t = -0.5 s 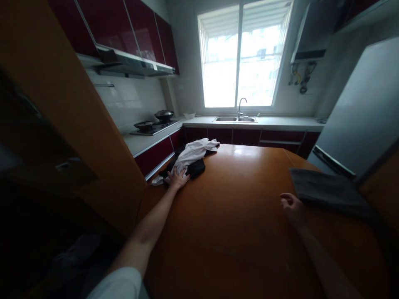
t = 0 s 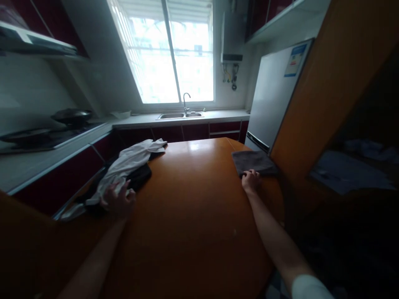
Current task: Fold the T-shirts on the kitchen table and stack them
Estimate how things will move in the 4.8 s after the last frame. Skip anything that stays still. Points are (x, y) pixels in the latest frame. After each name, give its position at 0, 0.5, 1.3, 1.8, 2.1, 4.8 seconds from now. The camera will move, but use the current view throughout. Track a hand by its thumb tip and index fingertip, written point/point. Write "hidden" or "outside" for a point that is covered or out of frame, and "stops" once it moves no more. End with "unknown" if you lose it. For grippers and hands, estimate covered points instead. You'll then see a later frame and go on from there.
gray printed T-shirt: (254, 163) (222, 206) (220, 212) (221, 215) (201, 205) hidden
left hand: (133, 190)/(130, 181) (173, 199)/(177, 198) (186, 197)/(188, 189) (193, 205)/(195, 191) (172, 193)/(177, 184) unknown
right hand: (245, 176)/(244, 172) (220, 190)/(218, 189) (228, 210)/(227, 209) (207, 200)/(203, 195) (213, 173)/(215, 174) (240, 181)/(240, 176)

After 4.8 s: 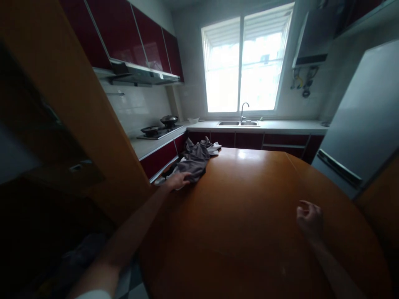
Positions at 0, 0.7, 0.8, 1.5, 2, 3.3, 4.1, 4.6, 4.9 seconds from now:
gray printed T-shirt: hidden (193, 164) (193, 164) (193, 164) (193, 164) (211, 159) (218, 172) (226, 176) (251, 182)
right hand: (299, 207)/(300, 202) (256, 193)/(257, 187) (254, 194)/(257, 188) (251, 196)/(254, 188) (251, 196)/(254, 189) (266, 190)/(265, 185) (238, 205)/(235, 195) (263, 200)/(261, 196) (315, 218)/(317, 213)

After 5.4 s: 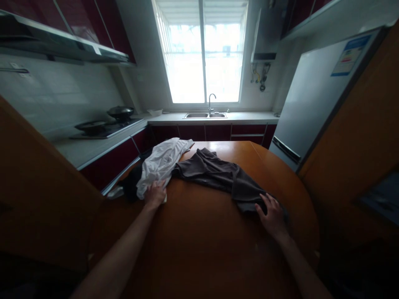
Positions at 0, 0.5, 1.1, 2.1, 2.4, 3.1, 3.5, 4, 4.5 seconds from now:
white T-shirt: (160, 164) (156, 165) (150, 165) stops
gray printed T-shirt: (224, 176) (224, 176) (224, 176) (226, 182) (227, 201) (232, 169) (214, 159) (209, 160) (203, 161)
black T-shirt: (131, 184) (131, 184) (161, 170) (157, 174) stops
right hand: (258, 204)/(260, 195) (259, 205)/(261, 195) (259, 206)/(260, 197) (273, 211)/(271, 207) (294, 224)/(291, 222) (310, 126)/(293, 136) (236, 179)/(238, 174) (233, 179)/(233, 176) (252, 169)/(254, 168)

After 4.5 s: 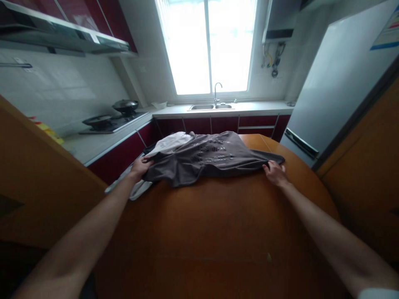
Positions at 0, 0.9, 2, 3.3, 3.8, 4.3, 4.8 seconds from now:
gray printed T-shirt: (209, 157) (224, 176) (228, 199) (229, 198) (227, 205) stops
left hand: (157, 159)/(153, 159) (204, 211)/(208, 196) (136, 193)/(136, 183) (176, 222)/(179, 209) (177, 221)/(177, 205) (179, 226)/(180, 209) (202, 172)/(200, 165)
right hand: (263, 166)/(265, 164) (259, 216)/(257, 212) (343, 181)/(345, 168) (272, 227)/(265, 213) (276, 226)/(273, 209) (277, 244)/(278, 224) (255, 179)/(257, 171)

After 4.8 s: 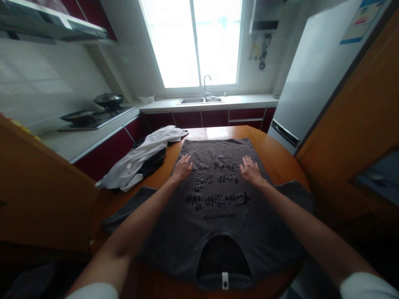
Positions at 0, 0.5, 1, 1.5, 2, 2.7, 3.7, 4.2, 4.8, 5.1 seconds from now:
left hand: (192, 162)/(191, 156) (192, 144)/(192, 140) (194, 144)/(189, 141) (199, 167)/(202, 157) (208, 263)/(219, 236) (205, 245)/(208, 222) (203, 246)/(207, 227) (199, 237)/(205, 224) (185, 228)/(191, 218) (142, 219)/(145, 211)
right hand: (241, 165)/(243, 158) (243, 144)/(244, 140) (243, 141)/(249, 138) (231, 160)/(229, 152) (235, 234)/(231, 213) (250, 228)/(241, 211) stops

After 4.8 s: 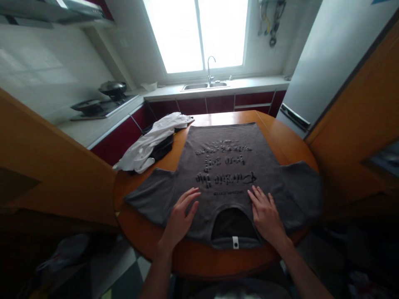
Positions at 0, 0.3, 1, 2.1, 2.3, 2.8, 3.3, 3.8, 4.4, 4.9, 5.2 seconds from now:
gray printed T-shirt: (226, 176) (226, 176) (223, 175) (232, 177) (232, 177) (234, 177) (232, 176) (228, 174) stops
left hand: (197, 201)/(202, 194) (158, 194)/(160, 188) (136, 197)/(131, 192) (194, 195)/(205, 185) (198, 195)/(206, 184) (189, 169)/(192, 165) (191, 169)/(191, 169) (189, 165)/(190, 166) (189, 167)/(192, 163) (189, 203)/(190, 186) (192, 179)/(191, 166)
right hand: (257, 205)/(247, 191) (256, 205)/(247, 191) (255, 204)/(245, 191) (255, 206)/(248, 194) (254, 206)/(247, 194) (257, 200)/(255, 191) (211, 200)/(204, 197) (208, 190)/(203, 192) (216, 195)/(204, 194) (204, 211)/(198, 193) (204, 214)/(199, 194)

